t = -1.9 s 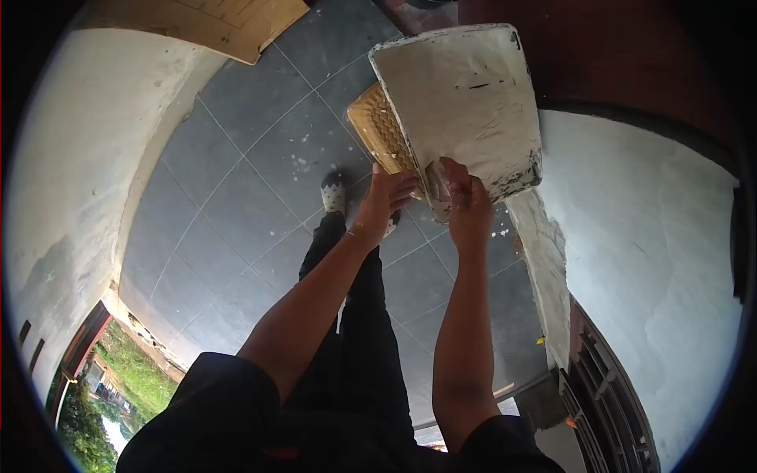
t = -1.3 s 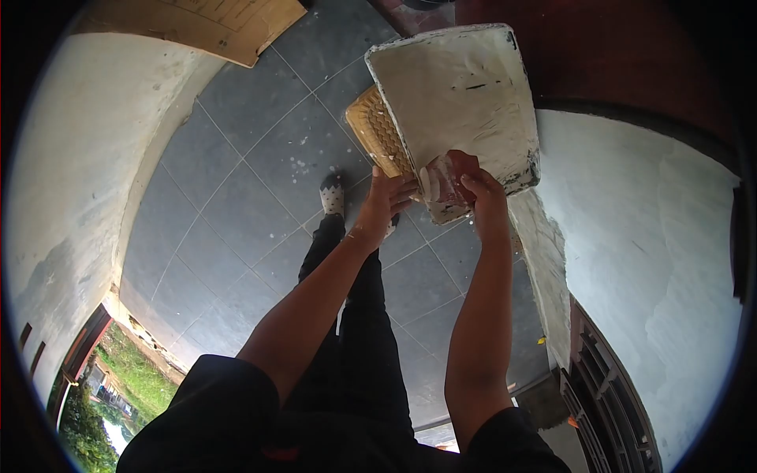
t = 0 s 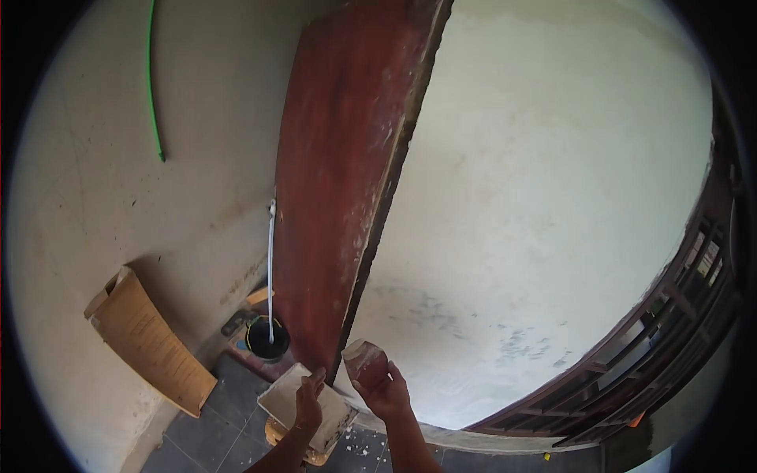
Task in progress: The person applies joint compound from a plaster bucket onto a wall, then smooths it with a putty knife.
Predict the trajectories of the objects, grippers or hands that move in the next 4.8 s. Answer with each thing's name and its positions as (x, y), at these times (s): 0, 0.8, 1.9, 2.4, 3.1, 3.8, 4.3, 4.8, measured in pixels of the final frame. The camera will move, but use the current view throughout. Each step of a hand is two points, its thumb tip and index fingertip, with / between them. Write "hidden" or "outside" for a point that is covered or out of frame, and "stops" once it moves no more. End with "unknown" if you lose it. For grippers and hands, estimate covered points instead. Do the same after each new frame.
red plastic putty scraper: (365, 363) (520, 31) (520, 39) (507, 30) (535, 48) (533, 63) (534, 54) (520, 34)
left hand: (301, 375)/(321, 369) (491, 124)/(478, 58) stops
right hand: (389, 364)/(370, 355) (522, 44)/(532, 24) (520, 72)/(519, 41) (510, 62)/(505, 32) (534, 80)/(533, 51) (534, 95)/(531, 66) (532, 85)/(532, 54) (516, 61)/(518, 32)

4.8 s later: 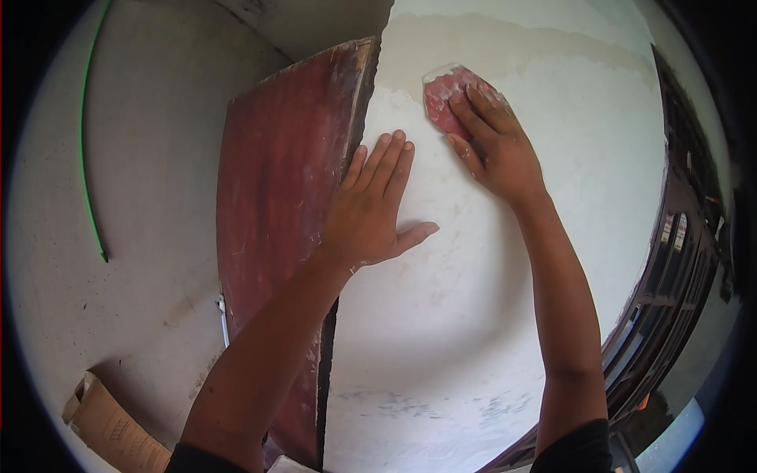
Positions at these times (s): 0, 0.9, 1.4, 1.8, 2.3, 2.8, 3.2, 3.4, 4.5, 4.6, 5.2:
red plastic putty scraper: (457, 101) (459, 111) (467, 128) (475, 112) (502, 83) (533, 113) (491, 91) (522, 108) (525, 110) (498, 92) (483, 94)
right hand: (454, 135)/(454, 98) (455, 152)/(453, 115) (462, 166)/(458, 133) (470, 146)/(469, 113) (530, 69)/(520, 75) (541, 105)/(537, 119) (507, 83)/(508, 100) (532, 98)/(527, 114) (542, 105)/(532, 118) (520, 87)/(513, 102) (501, 85)/(499, 101)

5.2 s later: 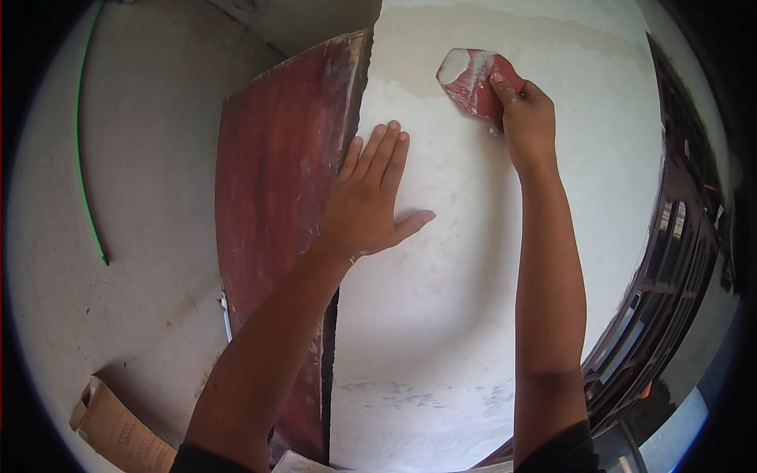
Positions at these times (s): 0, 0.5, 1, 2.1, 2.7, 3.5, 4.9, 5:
red plastic putty scraper: (477, 83) (498, 57) (484, 111) (518, 79) (493, 83) (516, 87) (529, 89) (509, 71)
right hand: (494, 74)/(493, 90) (520, 95)/(508, 61) (494, 146)/(489, 113) (534, 88)/(528, 92) (510, 86)/(509, 92) (531, 91)/(527, 97) (539, 90)/(533, 97) (527, 78)/(523, 84)

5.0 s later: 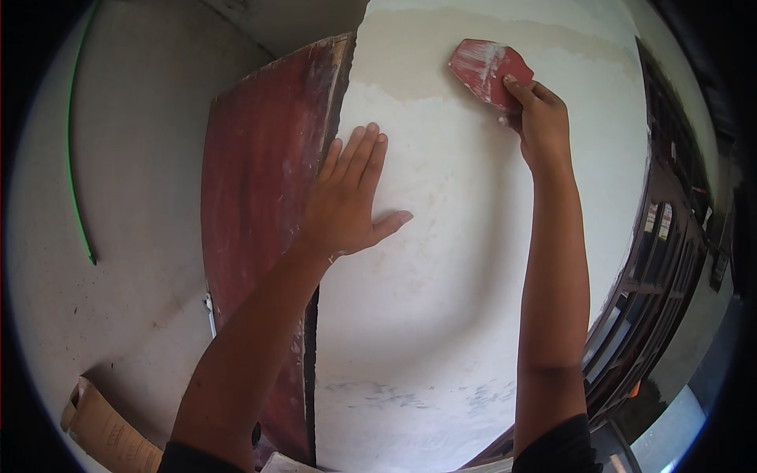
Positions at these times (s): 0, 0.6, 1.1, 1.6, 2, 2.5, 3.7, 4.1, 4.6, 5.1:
red plastic putty scraper: (490, 73) (479, 79) (488, 76) (498, 76) (494, 77) (452, 74) (531, 127) (405, 385) outside outside
right hand: (507, 80)/(503, 87) (499, 84)/(497, 93) (507, 80)/(505, 92) (514, 80)/(510, 90) (511, 84)/(507, 91) (474, 77)/(473, 86) (545, 136)/(538, 140) (419, 394)/(414, 377) outside outside

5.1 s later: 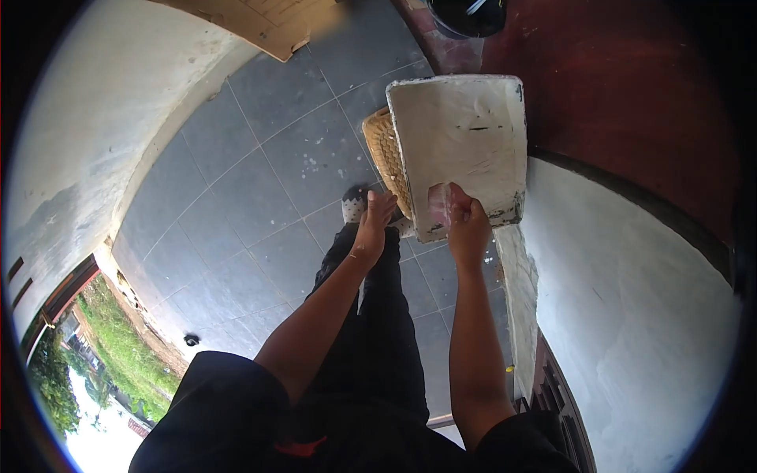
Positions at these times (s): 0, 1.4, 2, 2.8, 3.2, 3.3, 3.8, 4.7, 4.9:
red plastic putty scraper: (447, 205) (522, 202) (502, 191) (521, 184) (518, 191) (517, 190) (515, 177) (518, 197) (525, 199)
left hand: (368, 190)/(390, 193) (379, 208)/(407, 211) unknown
right hand: (454, 207)/(459, 206) (514, 208)/(518, 192) (506, 199)/(509, 187) (520, 188)/(521, 180) (514, 196)/(517, 187) (514, 195)/(518, 186) (513, 179)/(514, 173) (527, 201)/(528, 194) (532, 208)/(534, 202)

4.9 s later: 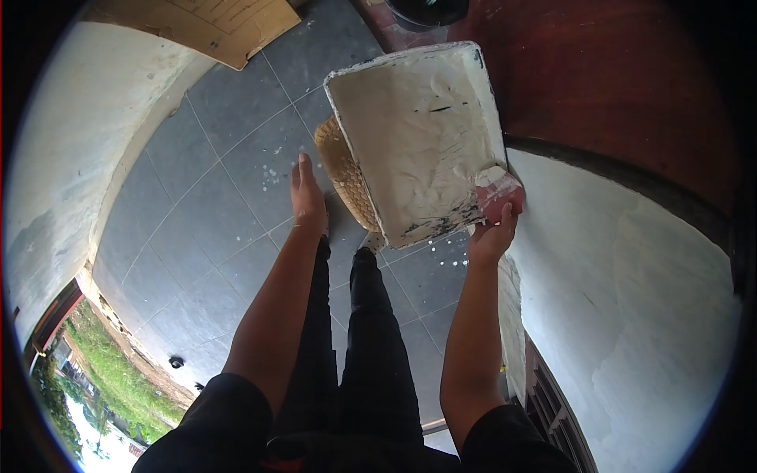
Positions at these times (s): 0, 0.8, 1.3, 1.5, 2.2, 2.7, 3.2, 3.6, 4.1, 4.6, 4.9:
red plastic putty scraper: (499, 194) (477, 205) (463, 207) (479, 195) (459, 170) (421, 180) (399, 200) (378, 207) (375, 211) (407, 197) (386, 199)
left hand: (305, 153)/(305, 159) (308, 133)/(310, 141) (298, 164)/(301, 160) (302, 169)/(306, 162) (303, 162)/(311, 158) (298, 159)/(310, 159) (291, 162)/(310, 164) (294, 166)/(314, 167) (299, 176)/(317, 178) stops
right hand: (507, 203)/(509, 196) (489, 215)/(493, 204) (474, 218)/(481, 209) (477, 205)/(483, 195) (458, 182)/(466, 168) (412, 206)/(423, 183) (396, 211)/(401, 201) (392, 214)/(392, 217) (386, 216)/(387, 217) (415, 199)/(415, 203) (397, 208)/(400, 210)

